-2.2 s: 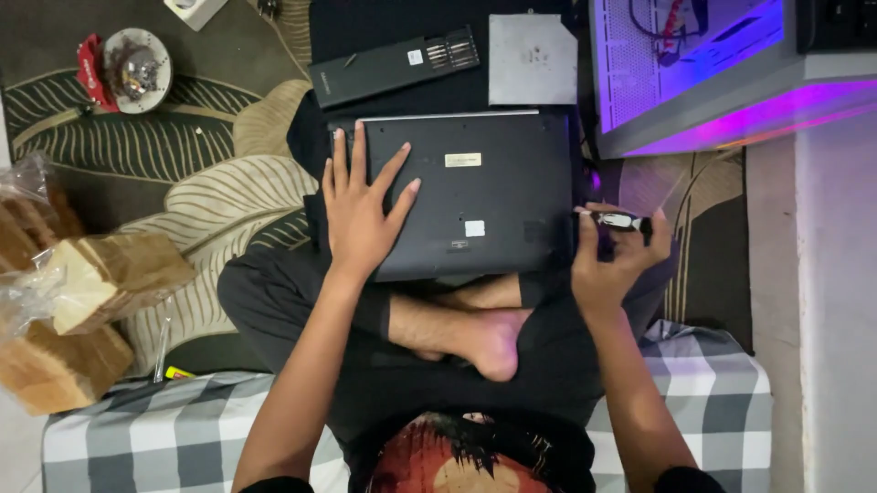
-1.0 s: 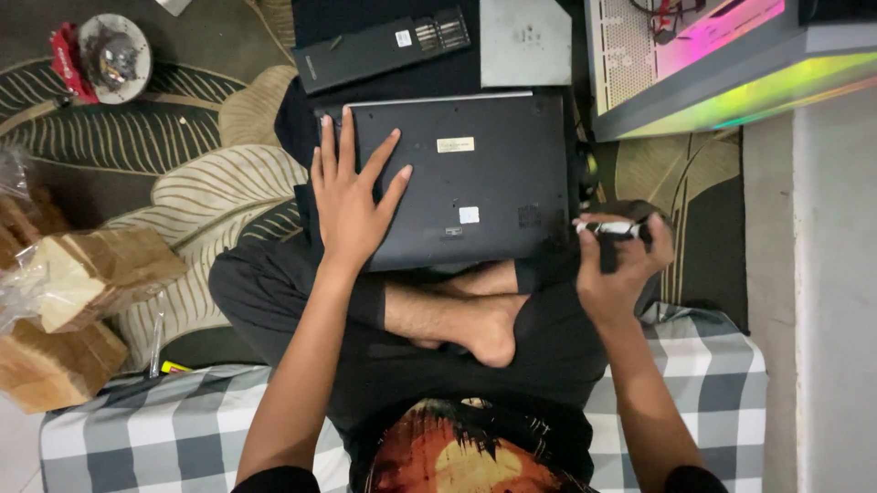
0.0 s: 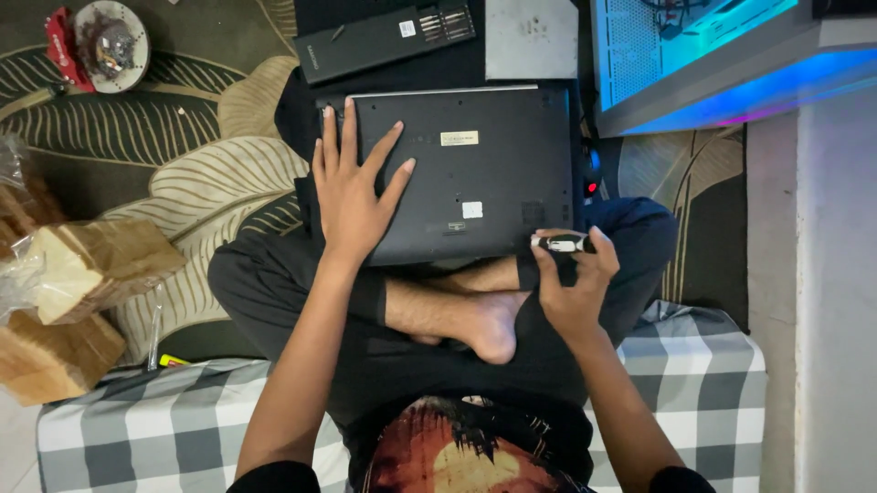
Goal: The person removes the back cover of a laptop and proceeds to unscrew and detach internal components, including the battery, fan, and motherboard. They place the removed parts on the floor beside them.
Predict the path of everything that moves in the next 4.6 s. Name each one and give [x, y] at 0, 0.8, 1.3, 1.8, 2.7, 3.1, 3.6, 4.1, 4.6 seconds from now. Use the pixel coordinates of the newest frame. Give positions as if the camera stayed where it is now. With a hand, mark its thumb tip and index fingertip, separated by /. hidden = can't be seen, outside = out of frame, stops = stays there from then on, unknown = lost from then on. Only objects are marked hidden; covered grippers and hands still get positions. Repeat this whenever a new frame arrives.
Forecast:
black and silver screwdriver: [563, 244] [531, 248] [456, 246] [435, 258] [344, 248] [326, 171] [319, 187] [330, 81] [304, 91]
left hand: [411, 163]/[400, 128] [409, 163]/[398, 128] [407, 164]/[397, 129] [356, 192]/[345, 121] [331, 231]/[340, 122] [336, 238]/[326, 118] [335, 235]/[337, 136] [340, 239]/[343, 132] [333, 234]/[339, 142]
right hand: [536, 248]/[593, 228] [510, 253]/[546, 234] [440, 254]/[474, 224] [428, 263]/[424, 253] [339, 258]/[338, 219] [323, 185]/[320, 136] [319, 199]/[306, 172] [325, 99]/[325, 39] [305, 109]/[288, 61]

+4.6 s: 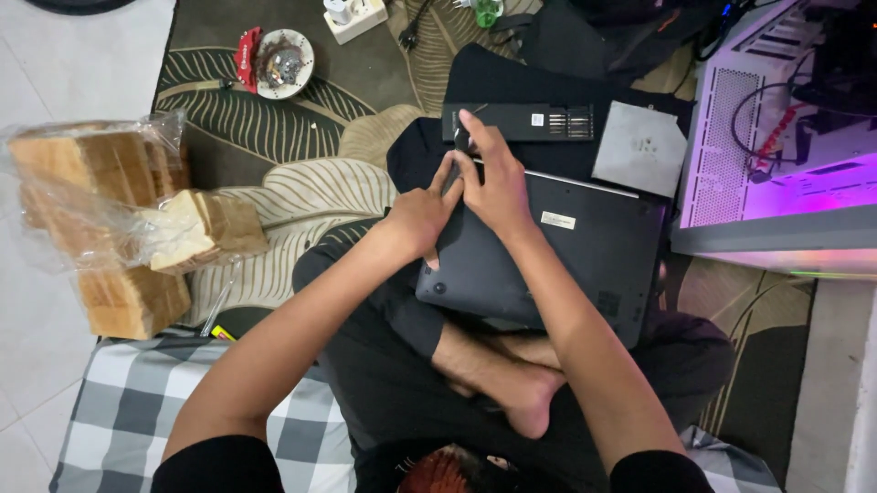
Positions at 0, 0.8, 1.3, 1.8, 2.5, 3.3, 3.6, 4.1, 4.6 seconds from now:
black and silver screwdriver: [463, 138] [473, 132] [536, 146] [502, 162] [562, 211] [617, 283] [694, 310] [635, 300] [614, 298]
black laptop back cover: [543, 252] [543, 252] [543, 252] [543, 252] [543, 252] [541, 239] [562, 240] [271, 135] [388, 132]
left hand: [427, 261]/[459, 184] [425, 266]/[456, 180] [425, 265]/[480, 175] [426, 267]/[474, 176] [425, 266]/[474, 174] [468, 187]/[456, 207] [499, 198]/[492, 183] [303, 231]/[242, 208] [376, 210]/[375, 223]
right hand: [455, 152]/[463, 114] [460, 142]/[482, 96] [515, 154]/[557, 117] [490, 168]/[505, 132] [554, 192]/[565, 185] [613, 258]/[609, 255] [693, 283]/[685, 271] [639, 271]/[634, 265] [616, 273]/[613, 268]

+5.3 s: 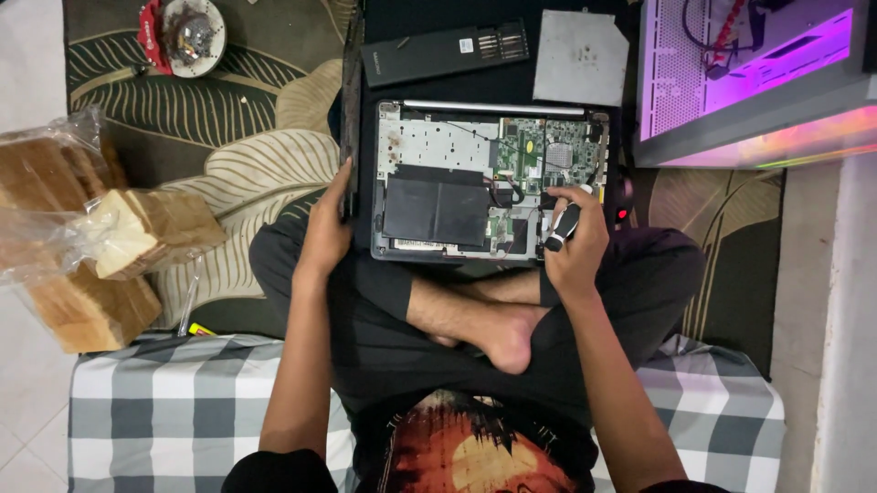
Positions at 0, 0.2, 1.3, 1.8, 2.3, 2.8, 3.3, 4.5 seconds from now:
black and silver screwdriver: [563, 226] [558, 229] [506, 208] [505, 210] [504, 209] [504, 209] [503, 218] [561, 207]
black laptop back cover: [352, 123] [378, 81] stops
flat black laptop battery: [436, 208] [436, 208] [436, 208] [436, 208] [436, 208] [436, 208] [436, 208] [447, 136]
left hand: [355, 214]/[350, 154] [331, 207]/[330, 166] [464, 180]/[462, 161] [463, 180]/[462, 163] [462, 179]/[462, 162] [463, 180]/[461, 162] [463, 179]/[463, 161] [430, 107]/[431, 100]
right hand: [567, 200]/[557, 191] [536, 200]/[556, 204] [504, 180]/[513, 186] [506, 181]/[511, 189] [503, 182]/[509, 189] [502, 178]/[509, 187] [503, 191]/[508, 195] [552, 180]/[553, 186]

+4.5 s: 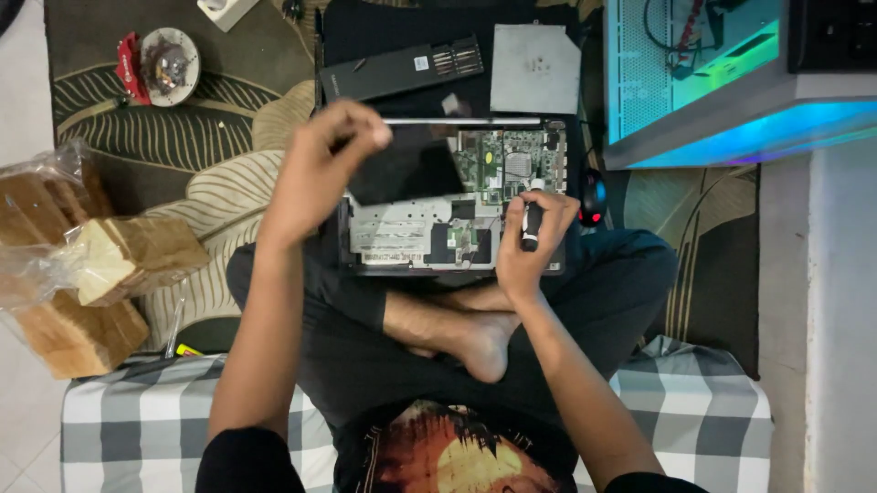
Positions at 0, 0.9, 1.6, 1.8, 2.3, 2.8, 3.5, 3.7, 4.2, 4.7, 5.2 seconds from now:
black and silver screwdriver: [530, 223] [518, 226] [550, 230] [548, 228] [545, 230] [559, 219] [538, 195] [533, 199] [529, 212] [524, 220] [534, 201]
flat black laptop battery: [404, 164] [539, 72] [552, 63] stops
left hand: [390, 136]/[391, 130] [551, 17]/[556, 29] [508, 173]/[506, 158] [499, 169]/[502, 155] [508, 116]/[495, 119] [394, 191]/[391, 189] [404, 204]/[396, 219] [401, 201]/[398, 219] [407, 203]/[400, 218] [404, 203]/[399, 217] [398, 195]/[398, 208]
right hand: [520, 197]/[522, 203] [505, 205]/[508, 203] [542, 206]/[549, 202] [541, 204]/[543, 200] [534, 205]/[537, 205] [553, 194]/[557, 193] [544, 201]/[526, 177] [538, 210]/[530, 191] stops

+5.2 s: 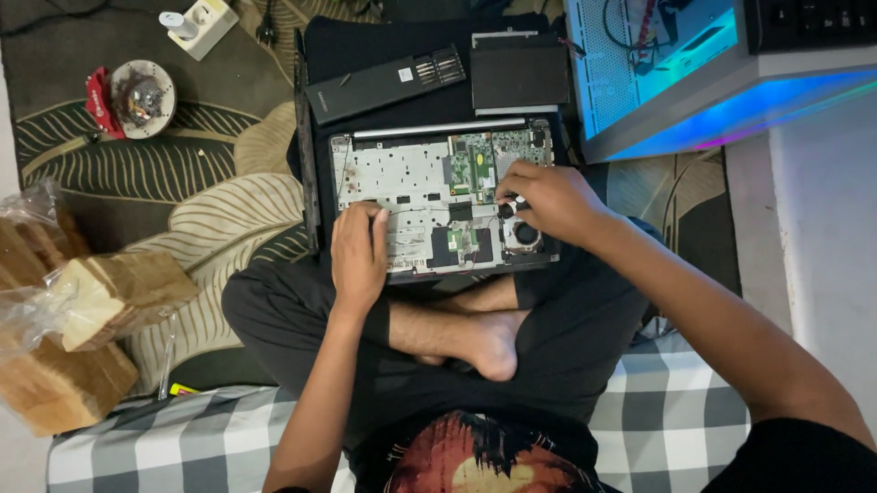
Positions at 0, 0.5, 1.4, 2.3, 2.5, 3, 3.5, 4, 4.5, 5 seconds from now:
black and silver screwdriver: [513, 207] [497, 213] [484, 217] [576, 77] [568, 72] [415, 239] [418, 229] [418, 229] [418, 229] [404, 237]
thin black cable: [493, 162] [493, 163] [489, 161] [554, 52] [492, 61] stops
left hand: [382, 213]/[382, 226] [385, 214]/[384, 227] [388, 211]/[383, 227] [402, 223]/[390, 189] [404, 222]/[395, 196] [417, 242]/[413, 222] [402, 233]/[402, 224] [403, 231]/[402, 222] [401, 226]/[400, 224] [394, 217]/[397, 235]
right hand: [516, 215]/[508, 201] [507, 217]/[506, 201] [510, 203]/[500, 198] [611, 87]/[606, 80] [549, 100]/[569, 60] [418, 257]/[408, 213] [593, 167]/[605, 158] [578, 212]/[567, 183] [611, 175]/[615, 162] [419, 260]/[417, 231]

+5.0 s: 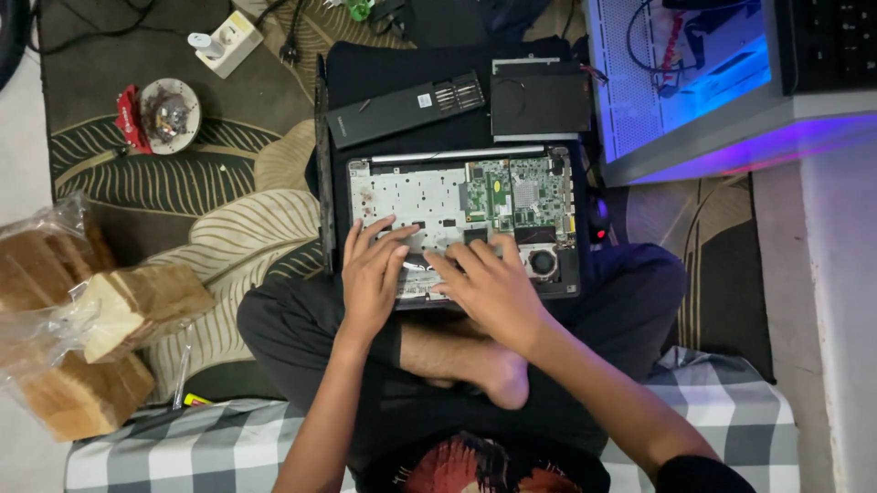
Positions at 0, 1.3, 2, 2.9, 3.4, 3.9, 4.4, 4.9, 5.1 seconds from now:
black and silver screwdriver: [418, 262] [580, 172] [492, 136] [470, 144] stops
left hand: [408, 244]/[411, 260] [475, 226]/[461, 183] [471, 227]/[457, 181] stops
right hand: [433, 286]/[431, 258] [552, 181]/[624, 147] [468, 152]/[497, 112] [458, 157]/[476, 117] [453, 157]/[465, 122] [448, 160]/[464, 121] [455, 151]/[474, 114] [448, 159]/[471, 122] [448, 160]/[471, 123]

